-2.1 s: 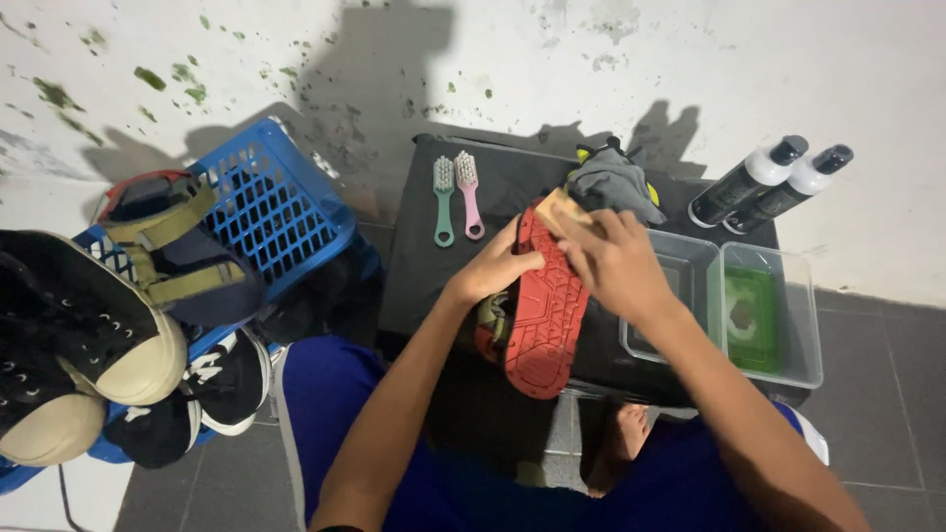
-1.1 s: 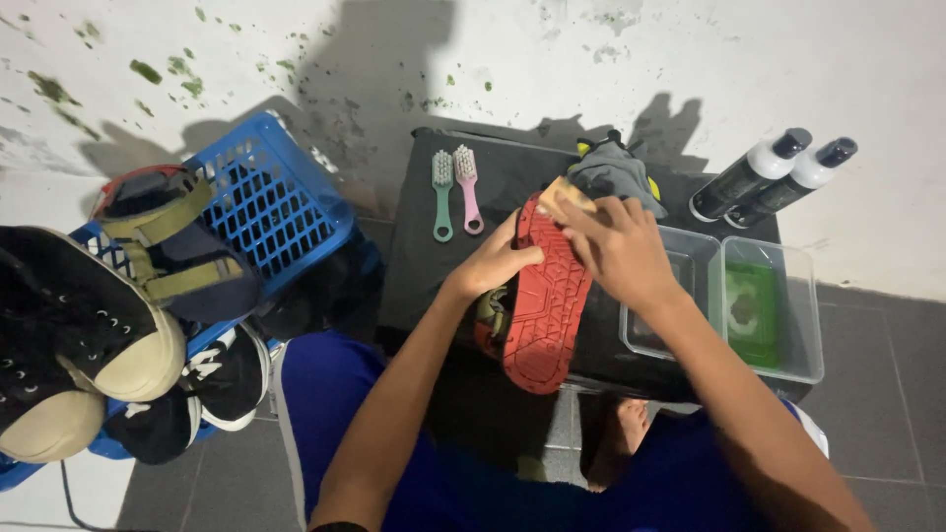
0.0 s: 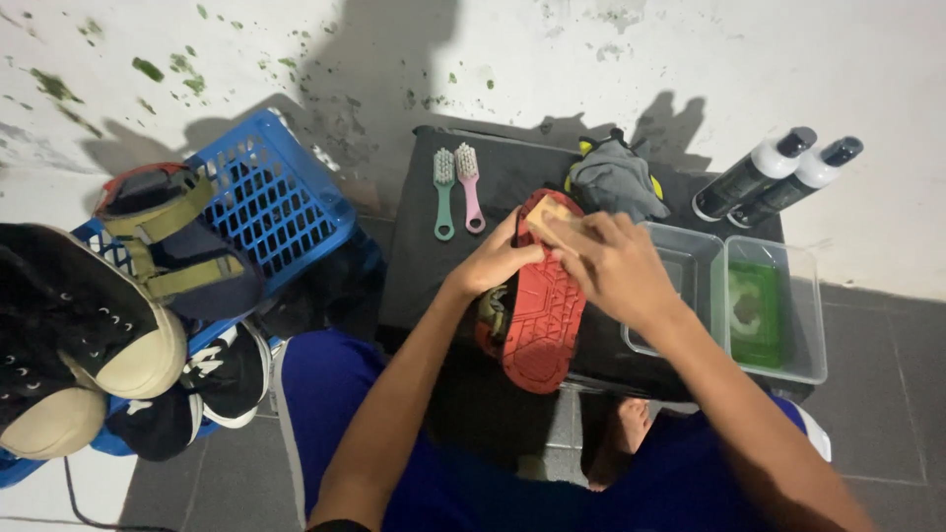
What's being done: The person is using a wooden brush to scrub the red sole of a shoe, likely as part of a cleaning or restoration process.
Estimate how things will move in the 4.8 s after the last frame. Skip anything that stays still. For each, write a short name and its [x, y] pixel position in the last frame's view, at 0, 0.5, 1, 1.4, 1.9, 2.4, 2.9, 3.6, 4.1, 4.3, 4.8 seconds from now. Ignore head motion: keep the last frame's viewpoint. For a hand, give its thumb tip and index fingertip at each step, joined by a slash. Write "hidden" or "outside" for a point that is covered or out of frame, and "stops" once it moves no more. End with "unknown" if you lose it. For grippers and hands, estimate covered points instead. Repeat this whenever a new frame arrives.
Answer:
wooden scrub brush: [559, 228] [588, 206] [580, 216] [582, 213] [558, 233] [558, 226] [579, 209] [574, 211] [575, 212] [565, 212] [574, 207]
right hand: [556, 254]/[547, 231] [584, 231]/[579, 205] [566, 243]/[561, 221] [574, 241]/[571, 212] [550, 262]/[542, 235] [558, 253]/[546, 226] [574, 234]/[566, 205] [570, 236]/[562, 209] [567, 238]/[559, 211] [562, 240]/[554, 214] [571, 232]/[565, 204]

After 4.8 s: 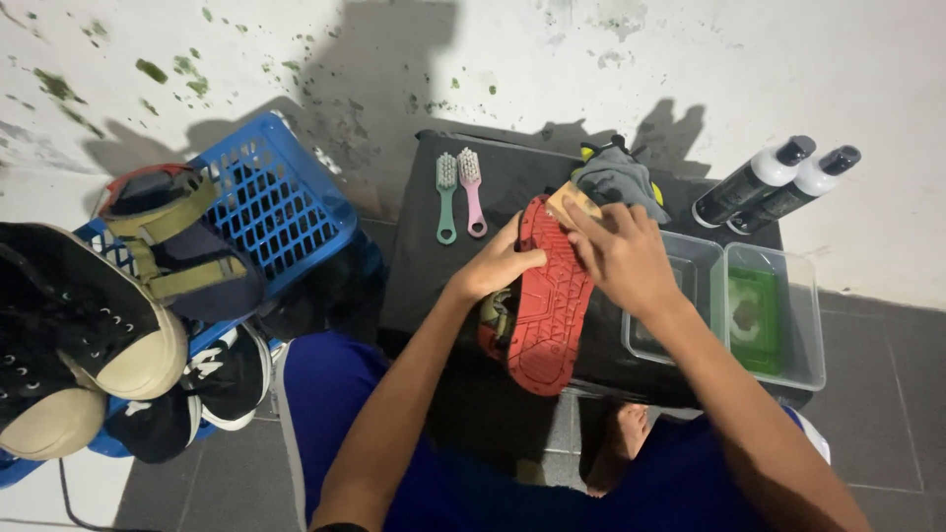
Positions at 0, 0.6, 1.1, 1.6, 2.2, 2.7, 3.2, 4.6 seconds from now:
wooden scrub brush: [578, 213] [560, 221] [576, 205] [559, 220] [575, 208] [563, 220] [554, 222] [675, 218]
left hand: [550, 269]/[559, 229] [549, 262]/[552, 231] [551, 268]/[559, 228] [548, 263]/[555, 224] [549, 265]/[558, 227] [547, 272]/[557, 234] [543, 264]/[552, 223] [565, 271]/[538, 229]
right hand: [574, 237]/[568, 210] [556, 249]/[557, 227] [571, 231]/[565, 206] [555, 248]/[547, 224] [572, 232]/[568, 208] [555, 248]/[552, 228] [552, 251]/[543, 226] [678, 246]/[677, 208]

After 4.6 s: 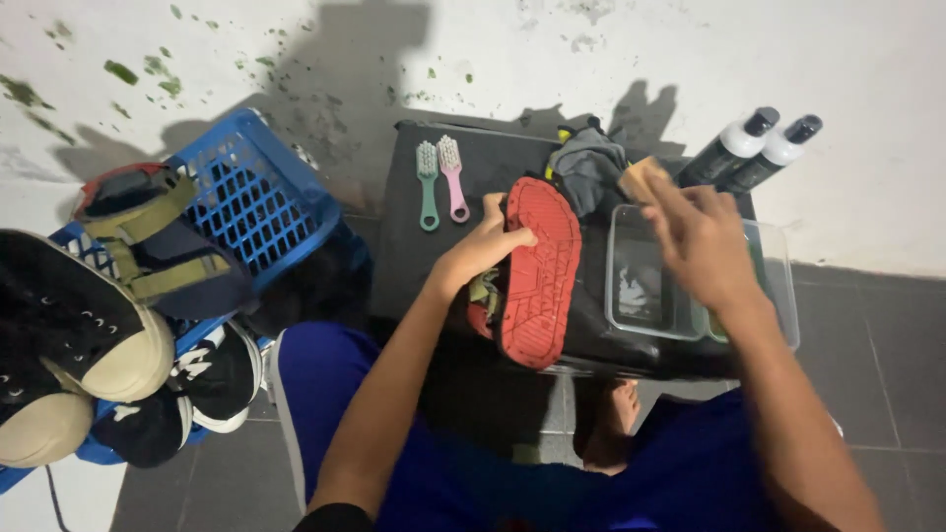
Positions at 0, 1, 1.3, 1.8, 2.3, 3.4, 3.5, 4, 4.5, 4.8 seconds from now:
wooden scrub brush: [647, 186] [744, 259] [752, 255] [687, 218] [552, 217] [556, 188] [555, 189] [542, 206] [561, 189] [559, 193]
left hand: [544, 243]/[517, 206] [528, 245]/[502, 265] [534, 238]/[496, 244] [527, 217]/[494, 246] [500, 237]/[509, 230] stops
right hand: [652, 213]/[649, 176] [741, 266]/[750, 237] [745, 262]/[758, 235] [690, 249]/[692, 193] [554, 243]/[540, 216] [554, 209]/[555, 192] [548, 210]/[553, 199] [543, 231]/[540, 216] [559, 209]/[561, 193] [556, 218]/[566, 205]

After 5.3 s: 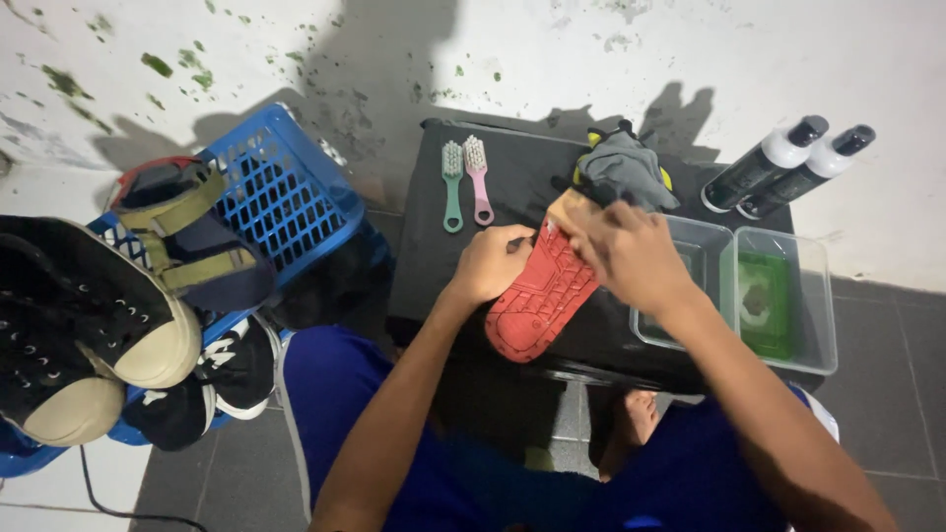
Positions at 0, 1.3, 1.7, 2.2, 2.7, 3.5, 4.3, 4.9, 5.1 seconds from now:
wooden scrub brush: [578, 217] [567, 229] [571, 223] [584, 220] [556, 245] [556, 243] [563, 255] [554, 267] [569, 244]
right hand: [574, 247]/[588, 244] [562, 258]/[568, 230] [565, 246]/[575, 219] [571, 239]/[582, 210] [551, 275]/[557, 246] [552, 272]/[562, 252] [561, 276]/[566, 250] [554, 299]/[558, 275] [570, 282]/[575, 252]

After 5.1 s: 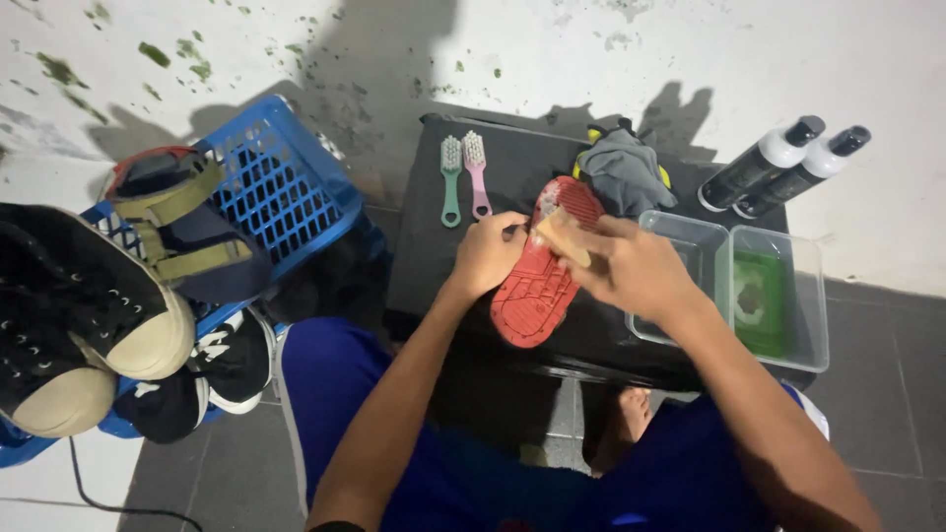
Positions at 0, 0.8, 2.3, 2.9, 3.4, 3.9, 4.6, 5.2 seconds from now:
wooden scrub brush: [566, 238] [565, 240] [569, 219] [546, 261] [546, 256] [562, 232] [546, 258] [580, 211]
right hand: [567, 276]/[572, 246] [565, 275]/[575, 250] [560, 246]/[573, 216] [540, 296]/[550, 270] [539, 300]/[548, 268] [560, 264]/[570, 239] [550, 294]/[539, 257] [574, 233]/[581, 201]

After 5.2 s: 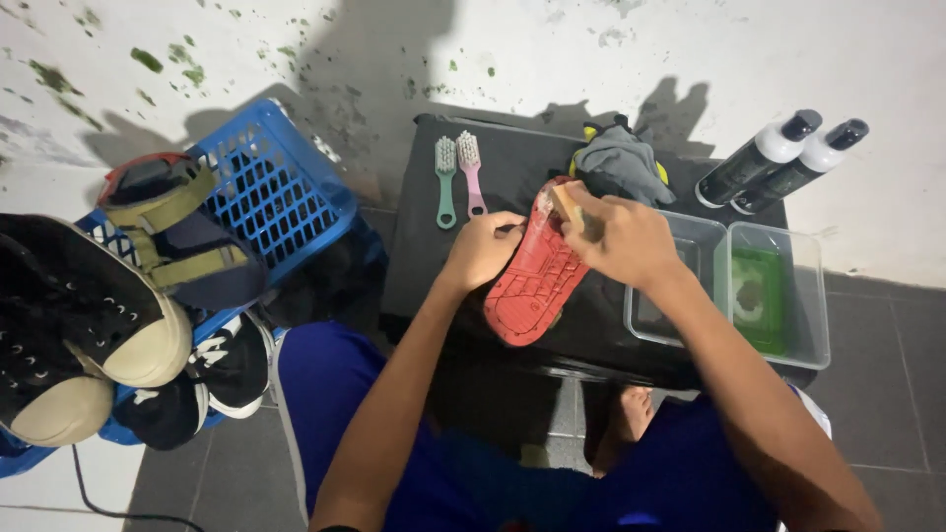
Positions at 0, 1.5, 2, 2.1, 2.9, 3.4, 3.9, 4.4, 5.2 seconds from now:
wooden scrub brush: [573, 211] [579, 208] [565, 216] [548, 240] [554, 232] [552, 237] [564, 237] [544, 262] [546, 269]
right hand: [568, 234]/[574, 201] [569, 226]/[575, 195] [555, 236]/[559, 204] [540, 263]/[541, 229] [544, 255]/[547, 226] [547, 262]/[551, 235] [562, 267]/[569, 242] [545, 294]/[554, 274] [549, 306]/[555, 279]

